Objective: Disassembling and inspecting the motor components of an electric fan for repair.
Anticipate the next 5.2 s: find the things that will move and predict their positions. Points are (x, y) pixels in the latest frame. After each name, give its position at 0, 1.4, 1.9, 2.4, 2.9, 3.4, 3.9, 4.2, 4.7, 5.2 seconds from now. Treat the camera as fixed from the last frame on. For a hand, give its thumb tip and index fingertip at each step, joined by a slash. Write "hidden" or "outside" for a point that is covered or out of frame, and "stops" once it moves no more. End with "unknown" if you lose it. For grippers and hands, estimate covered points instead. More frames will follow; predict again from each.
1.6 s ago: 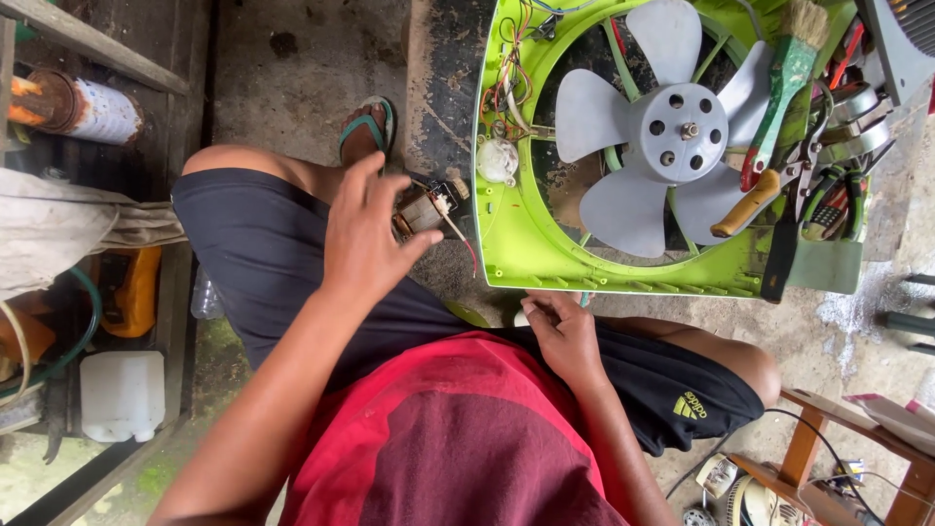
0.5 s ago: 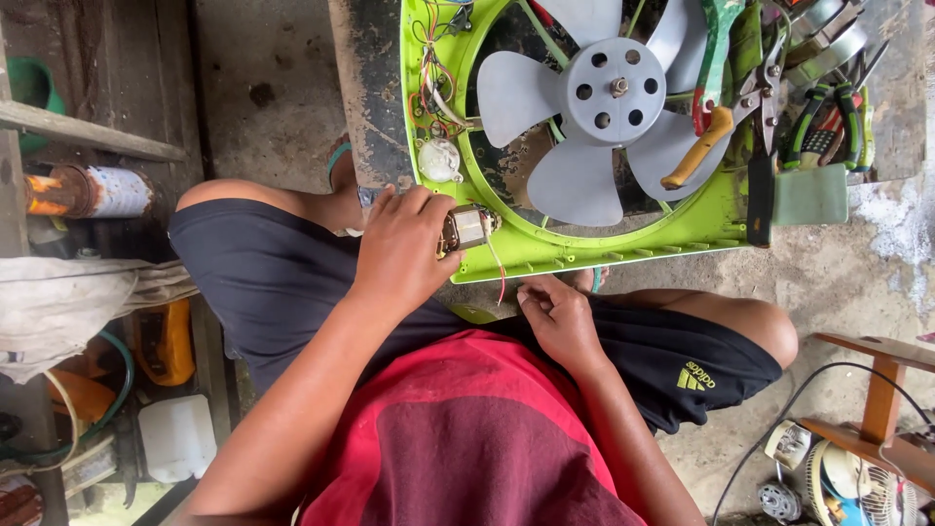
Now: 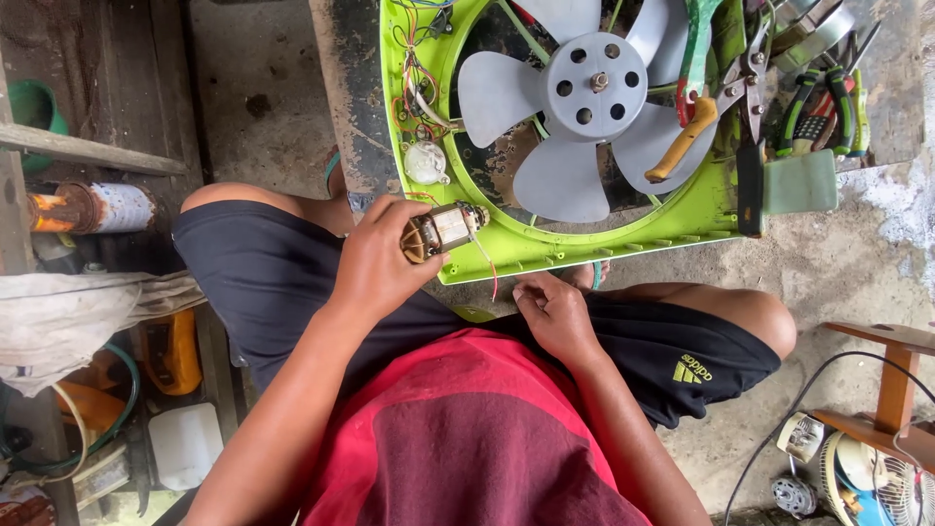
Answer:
small electric motor with red wires: (446, 229) (359, 215) (347, 211) (354, 211) (353, 211) (354, 209) (359, 209) (361, 232) (343, 224) (350, 216)
left hand: (438, 256)/(428, 207) (373, 243)/(343, 199) (349, 237)/(323, 198) (354, 237)/(338, 196) (360, 234)/(338, 197) (366, 231)/(338, 195) (366, 237)/(337, 194) (350, 228)/(339, 215) (346, 224)/(327, 204) (359, 232)/(334, 199)
right hand: (519, 295)/(516, 286) (517, 294)/(517, 287) (502, 293)/(502, 284) (384, 324)/(361, 293) (382, 251)/(380, 233) (380, 260)/(381, 242) (385, 268)/(378, 237) (390, 276)/(375, 236) (396, 276)/(372, 236) (397, 271)/(386, 246)

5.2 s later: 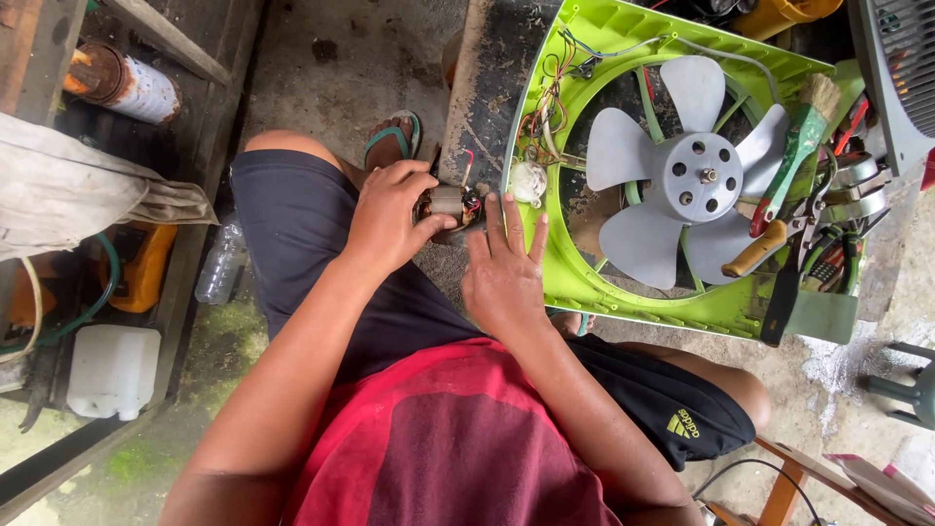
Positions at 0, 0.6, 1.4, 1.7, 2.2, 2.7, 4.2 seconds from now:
small electric motor with red wires: (447, 205) (450, 189) (448, 190) (448, 190) (449, 188) (453, 189) (432, 186)
left hand: (451, 223)/(437, 183) (454, 185)/(446, 164) (453, 187)/(444, 171) (452, 189)/(444, 171) (453, 188)/(446, 172) (460, 189)/(451, 167) (442, 187)/(440, 174)
right hand: (473, 271)/(474, 245) (468, 268)/(474, 240) (466, 255)/(473, 234) (464, 255)/(472, 234) (465, 254)/(472, 231) (473, 243)/(469, 229) (489, 283)/(492, 261)

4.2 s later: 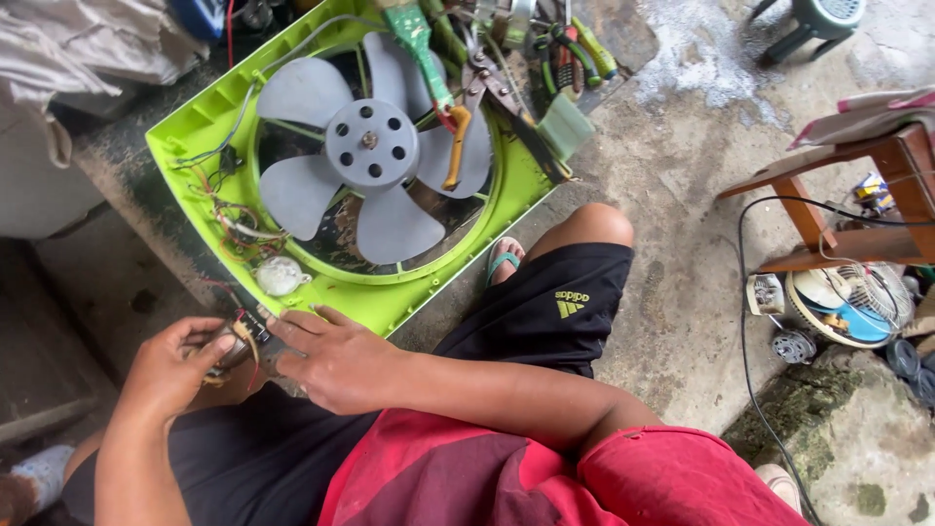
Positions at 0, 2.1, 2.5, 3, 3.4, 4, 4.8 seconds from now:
small electric motor with red wires: (226, 346) hidden hidden (238, 347) (245, 338) stops
green fan housing with grey blades: (358, 164) (358, 164) (358, 164) (358, 164) (358, 164) (378, 175) (371, 196)
right hand: (302, 382)/(286, 367) (662, 223)/(664, 217) (726, 216)/(727, 203) (585, 191)/(611, 152) (492, 226)/(555, 198) (458, 241)/(514, 231) (466, 295)/(486, 300)

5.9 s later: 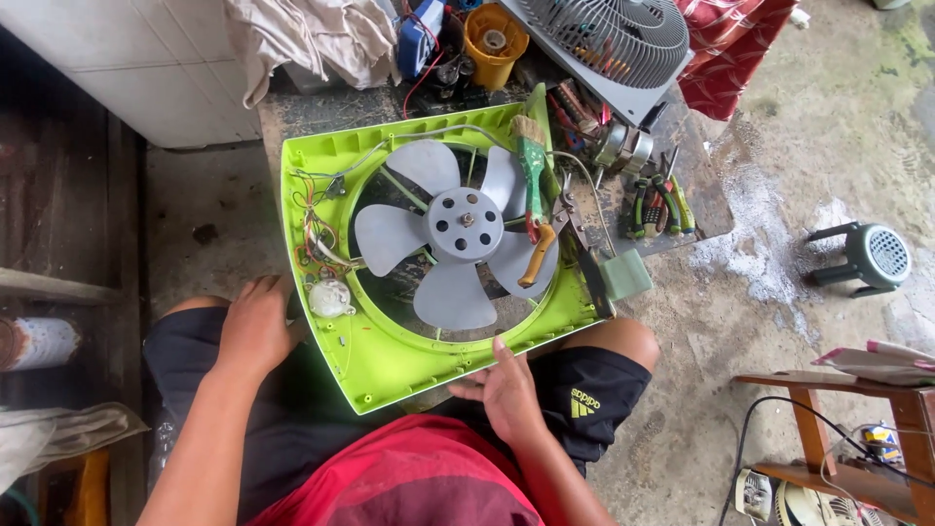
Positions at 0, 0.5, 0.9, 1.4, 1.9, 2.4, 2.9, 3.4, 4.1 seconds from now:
green paintbrush and yellow-handled shears: (548, 207) (539, 209) (534, 207) (660, 146) (696, 157) (682, 177) (664, 182) stops
right hand: (497, 340)/(495, 340) (529, 234)/(555, 222) (523, 226)/(542, 210) (637, 168)/(643, 154) (686, 145)/(685, 149) (686, 163)/(681, 170) (670, 168)/(681, 162) (590, 233)/(595, 222) (471, 385)/(485, 333)

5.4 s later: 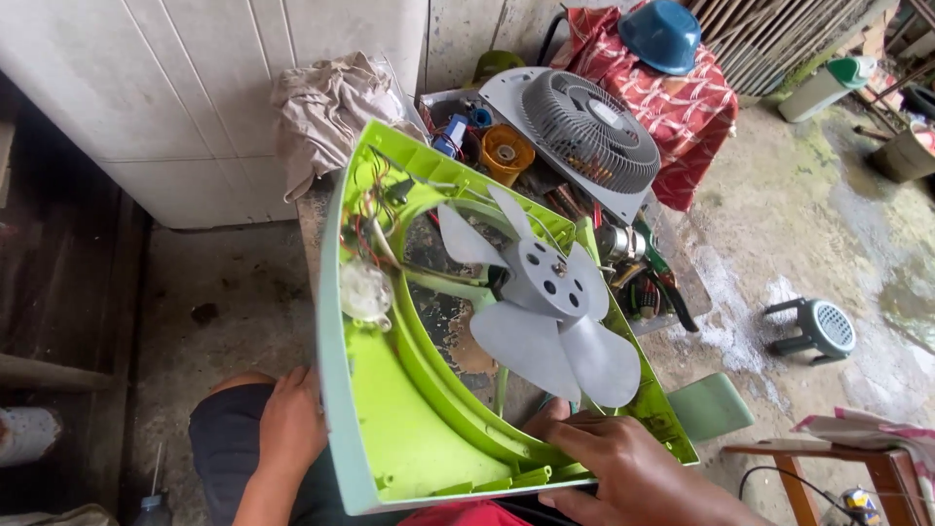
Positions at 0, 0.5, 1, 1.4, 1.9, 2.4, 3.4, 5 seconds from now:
small electric motor with red wires: hidden (343, 380) (345, 382) (347, 385) (360, 371) stops
green fan housing with grey blades: (497, 324) (433, 371) (556, 264) (710, 145) (619, 106) (609, 114) (599, 117) (671, 141)
left hand: (335, 399)/(326, 369) (347, 419)/(342, 390) (346, 405)/(331, 360) (345, 407)/(332, 356) (357, 399)/(344, 348) stops
right hand: (539, 494)/(537, 433) outside/(483, 505) (640, 470)/(616, 410) (651, 202)/(661, 160) (579, 158)/(585, 135) (575, 158)/(583, 129) (561, 161)/(573, 141) (577, 141)/(598, 129)

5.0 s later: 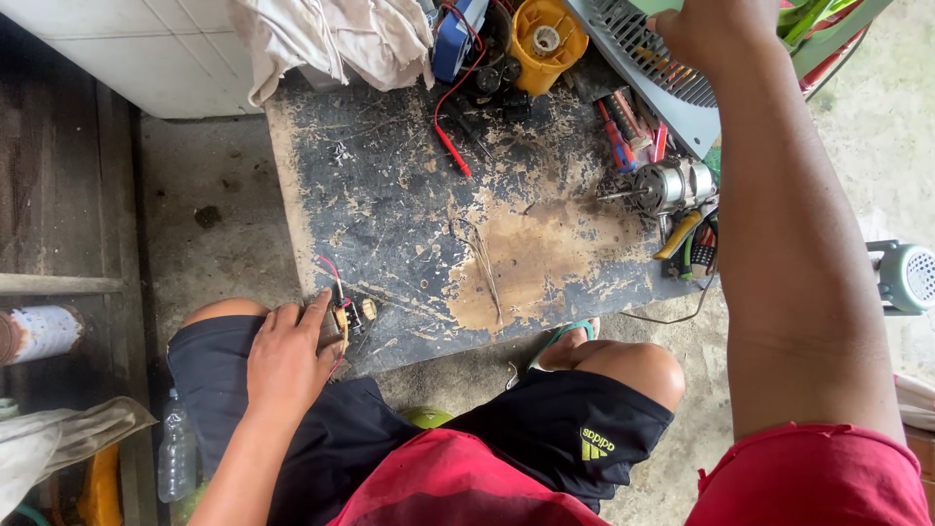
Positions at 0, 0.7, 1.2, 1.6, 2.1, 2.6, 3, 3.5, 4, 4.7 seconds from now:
small electric motor with red wires: (339, 321) (340, 319) (340, 320) (342, 320) (347, 320) (347, 319) (346, 318) (345, 314) (339, 323) (458, 213)
green fan housing with grey blades: (801, 20) (728, 33) (724, 32) (721, 2) stops
thin strand of wire: (484, 267) (484, 267) (484, 267) (484, 267) (484, 267) (484, 267) (484, 267) (484, 267) (519, 301) (580, 295)
left hand: (339, 348)/(324, 291) (336, 347)/(325, 290) (339, 345)/(327, 290) (337, 352)/(327, 296) (339, 350)/(327, 291) (337, 350)/(326, 289) (337, 348)/(325, 290) (342, 348)/(328, 295) (337, 350)/(325, 302) (455, 235)/(455, 203)
right hand: (654, 19)/outside (738, 111)/(757, 71) (735, 83)/(779, 49) (534, 213)/(532, 194) (533, 159)/(516, 166) (535, 187)/(526, 189) (520, 41)/(522, 21) (512, 238)/(508, 237) (520, 288)/(524, 285) (592, 307)/(597, 309)

